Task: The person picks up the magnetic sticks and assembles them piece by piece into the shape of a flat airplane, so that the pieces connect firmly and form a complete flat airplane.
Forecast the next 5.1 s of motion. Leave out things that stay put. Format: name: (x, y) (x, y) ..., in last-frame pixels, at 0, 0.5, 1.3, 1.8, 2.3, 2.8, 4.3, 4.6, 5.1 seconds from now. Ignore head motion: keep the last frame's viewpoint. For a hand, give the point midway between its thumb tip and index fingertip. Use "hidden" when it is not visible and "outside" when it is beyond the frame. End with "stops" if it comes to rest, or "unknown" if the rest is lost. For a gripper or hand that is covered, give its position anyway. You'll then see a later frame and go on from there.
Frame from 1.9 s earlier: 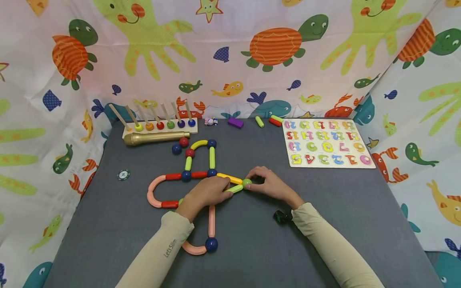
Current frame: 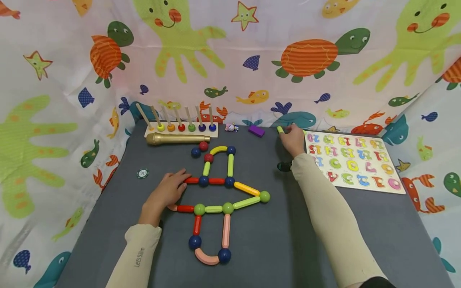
short light green magnetic stick: (280, 130) (280, 134) (273, 170) (278, 188) stops
short red magnetic stick: (299, 134) (299, 134) (299, 134) (299, 134) (299, 134) (297, 134) (301, 188) (284, 203) (277, 202)
right hand: (285, 131) (281, 135) (275, 170) (279, 187) (284, 163) (298, 135) (300, 189) (286, 203) (281, 199)

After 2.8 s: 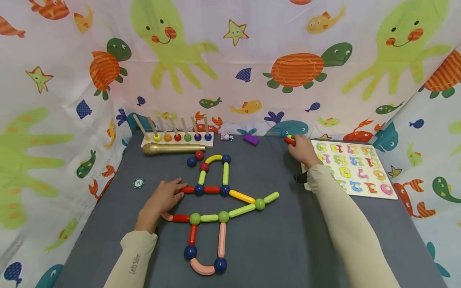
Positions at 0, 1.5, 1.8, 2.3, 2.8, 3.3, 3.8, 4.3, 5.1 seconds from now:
short red magnetic stick: (290, 141) (293, 194) (277, 209) (270, 208) stops
dark blue magnetic ball: (192, 162) (192, 162) (192, 162) (192, 162) (192, 162) (192, 162) (190, 163) (205, 162) (230, 160)
right hand: (291, 142) (294, 195) (280, 209) (276, 205) (265, 176) (210, 164) (192, 159) (188, 163) (231, 162)

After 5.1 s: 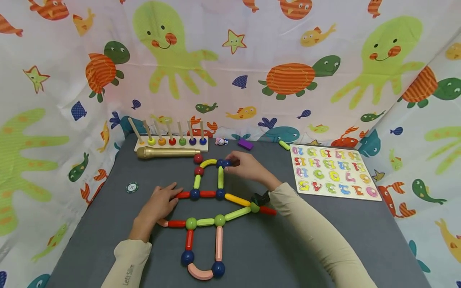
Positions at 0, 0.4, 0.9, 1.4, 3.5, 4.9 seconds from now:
dark blue magnetic ball: (226, 163) (259, 168) (282, 181) (277, 193) stops
red magnetic ball: (198, 158) (198, 158) (198, 158) (198, 158) hidden (273, 168)
left hand: (183, 193) (185, 194) (229, 191) (255, 204) (249, 194) (261, 206)
right hand: (227, 165) (259, 168) (281, 181) (277, 191) (196, 159) (273, 167)

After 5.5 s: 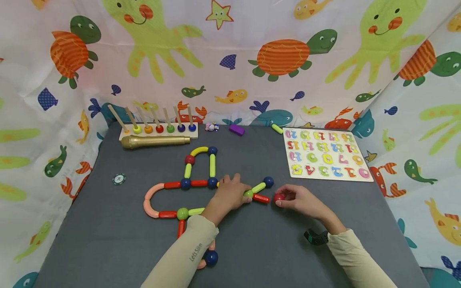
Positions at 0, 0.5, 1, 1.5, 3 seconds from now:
short light green magnetic stick: (277, 128) (277, 128) (277, 128) (276, 128) (275, 187)
right hand: (277, 198) (272, 198) (281, 152) (272, 134) (277, 184)

